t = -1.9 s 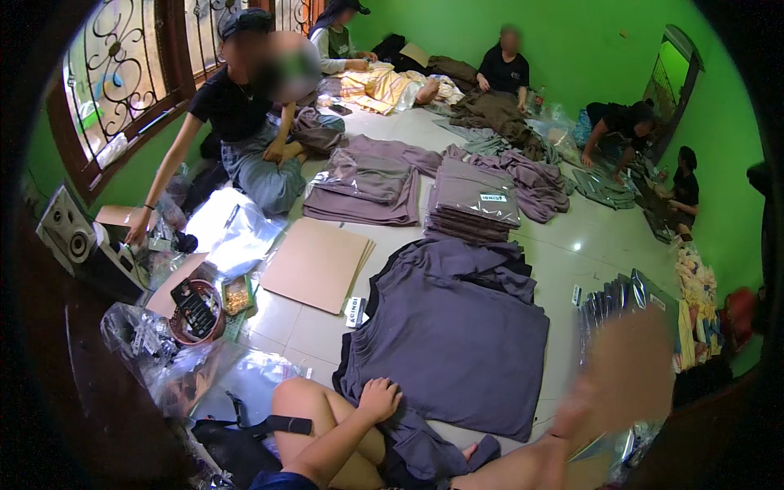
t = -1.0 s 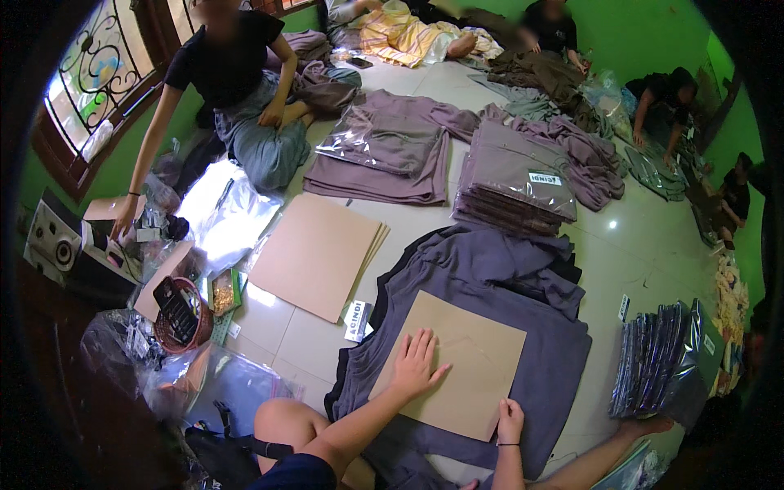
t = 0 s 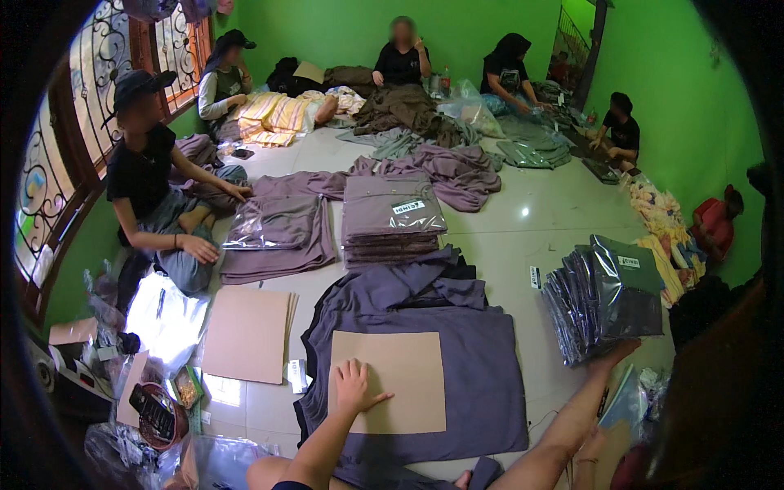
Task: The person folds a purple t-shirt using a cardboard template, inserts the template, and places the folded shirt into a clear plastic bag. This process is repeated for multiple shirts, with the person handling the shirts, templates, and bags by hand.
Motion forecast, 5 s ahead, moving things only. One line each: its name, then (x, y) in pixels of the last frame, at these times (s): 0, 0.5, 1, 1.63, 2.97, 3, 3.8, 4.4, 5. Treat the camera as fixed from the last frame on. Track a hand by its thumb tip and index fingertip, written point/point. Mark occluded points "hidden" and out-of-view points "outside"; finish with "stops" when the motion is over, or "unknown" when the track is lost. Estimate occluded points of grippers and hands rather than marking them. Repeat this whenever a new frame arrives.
purple t-shirt: (423, 383) (423, 383) (411, 398) (408, 407) (418, 380) (418, 380) (416, 381) (411, 388) (414, 398)
left hand: (390, 395)/(362, 365) (394, 403)/(369, 370) (394, 428)/(375, 389) unknown
right hand: (567, 413)/(565, 414) (405, 459)/(416, 456) (404, 466)/(416, 467) outside (467, 440)/(465, 422) (476, 438)/(473, 425) (513, 396)/(520, 396) (505, 389)/(516, 377) (417, 332)/(418, 329)

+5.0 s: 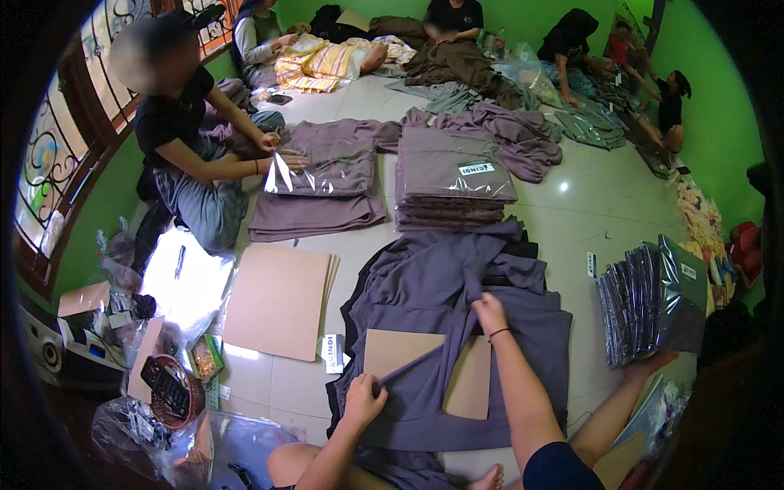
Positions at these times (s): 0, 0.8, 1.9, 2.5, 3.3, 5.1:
purple t-shirt: (456, 375) (455, 367) (465, 378) (459, 376) (457, 380) (471, 368)
left hand: (386, 390)/(376, 383) (381, 375)/(372, 373) (391, 399)/(389, 388) (376, 301)/(368, 296) (386, 378)/(388, 361) (431, 374)/(421, 349)
right hand: (473, 306)/(473, 302) (531, 306)/(522, 310) (561, 377)/(562, 371) (430, 350)/(416, 337) (560, 356)/(560, 343) outside/(469, 485)

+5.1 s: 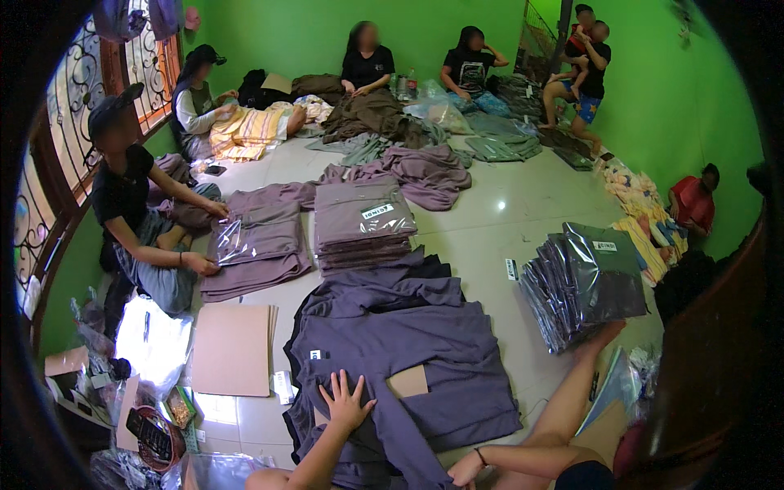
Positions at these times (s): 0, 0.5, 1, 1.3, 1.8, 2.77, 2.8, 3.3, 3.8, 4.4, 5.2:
purple t-shirt: (404, 386) (393, 393) (395, 392) (400, 388) (406, 392) (416, 395) (417, 396) (379, 410) (380, 419) (379, 443) (366, 473)
left hand: (373, 398)/(359, 378) (343, 393)/(352, 400) (340, 429)/(334, 434) (349, 412)/(333, 395) (395, 381)/(400, 362) (483, 373)/(482, 362) (482, 373)/(483, 361) (343, 467)/(353, 465) (382, 468)/(371, 468) (371, 466)/(371, 466) (309, 462)/(307, 465)
right hand: outside (375, 359)/(384, 358) (384, 411)/(391, 411) (432, 387)/(432, 381) (511, 327)/(509, 326) (505, 423)/(519, 420) (506, 423)/(520, 420) (403, 432)/(411, 412) (366, 388)/(363, 362) (381, 466)/(360, 449) (401, 472)/(379, 456)

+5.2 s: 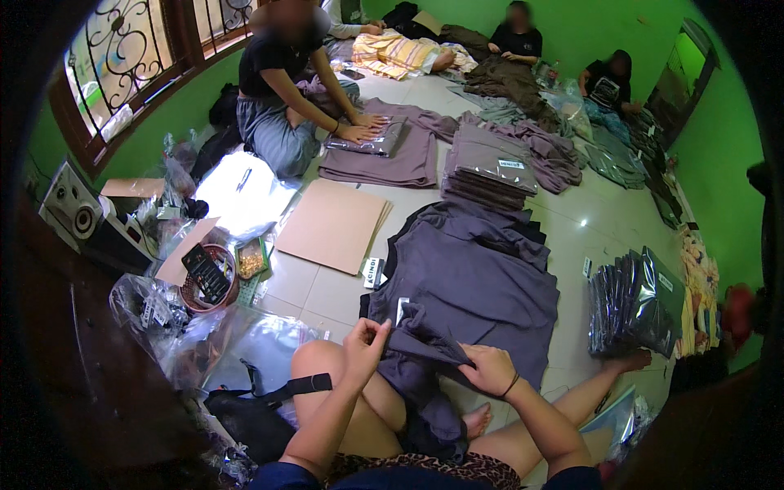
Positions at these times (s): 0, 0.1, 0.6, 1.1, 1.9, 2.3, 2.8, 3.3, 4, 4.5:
purple t-shirt: (435, 355) (451, 373) (470, 405) (473, 386) (426, 400) (398, 396) (384, 415) stops
black waist bag: (249, 423) (249, 423) (249, 423) (249, 423) (249, 423) (249, 423) (249, 423) (272, 440) (267, 479) (263, 481)
left hand: (389, 327)/(383, 331) (390, 327)/(379, 326) (394, 368)/(406, 372) (452, 373)/(448, 347) (426, 387)/(427, 385) (348, 390)/(384, 402) (311, 417)/(315, 414) (248, 436)/(241, 446) (262, 477)/(242, 489) (270, 434)/(259, 425)
right hand: (463, 366)/(455, 342) (464, 379)/(459, 366) (489, 393)/(479, 395) (492, 383)/(482, 378) (467, 395)/(479, 372) (430, 427)/(433, 391) (408, 443)/(405, 426) (397, 436)/(396, 423) stops

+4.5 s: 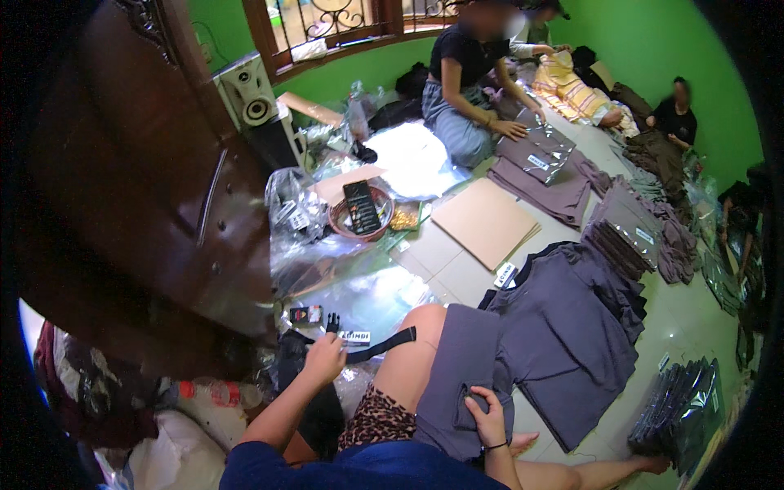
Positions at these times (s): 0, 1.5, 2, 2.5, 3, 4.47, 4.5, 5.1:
purple t-shirt: (463, 380) (468, 371) (543, 373) (497, 418) (502, 409) (546, 405) (546, 406) (563, 366)
clear plastic bag: (361, 300) (392, 288) (443, 317) (452, 336) (450, 340) (513, 335) (517, 338) (615, 336)
left hand: (347, 354)/(342, 342) (355, 287)/(356, 271) (430, 295)/(439, 275) (446, 356)/(462, 339) (445, 350)/(454, 333) (526, 309)/(530, 297) (535, 317)/(540, 302) (552, 435)/(588, 404)
right hand: (466, 401)/(471, 391) (462, 391)/(465, 381) (542, 404)/(544, 390) (508, 450)/(499, 438) (511, 439)/(503, 426) (550, 416)/(547, 398) (546, 422)/(542, 403) (545, 425)/(559, 409)

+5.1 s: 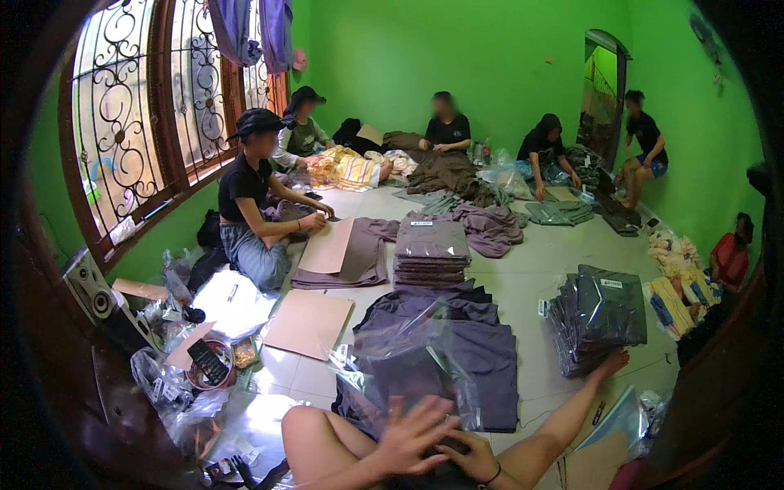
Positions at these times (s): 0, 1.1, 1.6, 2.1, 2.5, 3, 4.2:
purple t-shirt: (416, 404) (440, 391) (430, 367) (436, 360) (442, 362) (438, 371) (421, 368)
clear plastic bag: (404, 367) (441, 367) (438, 351) (434, 344) (437, 355) (433, 367) (421, 371)
left hand: (446, 456)/(450, 417) (397, 402)/(394, 379) (407, 365)/(403, 356) (395, 357)/(404, 358) (418, 384)/(419, 390) (409, 391)/(410, 392) (370, 418)/(364, 418)
right hand: (443, 450)/(445, 433) (447, 428)/(455, 410) (436, 387)/(438, 375) (437, 373)/(437, 361) (437, 372)/(447, 353) (430, 387)/(427, 382) (463, 421)/(459, 428)

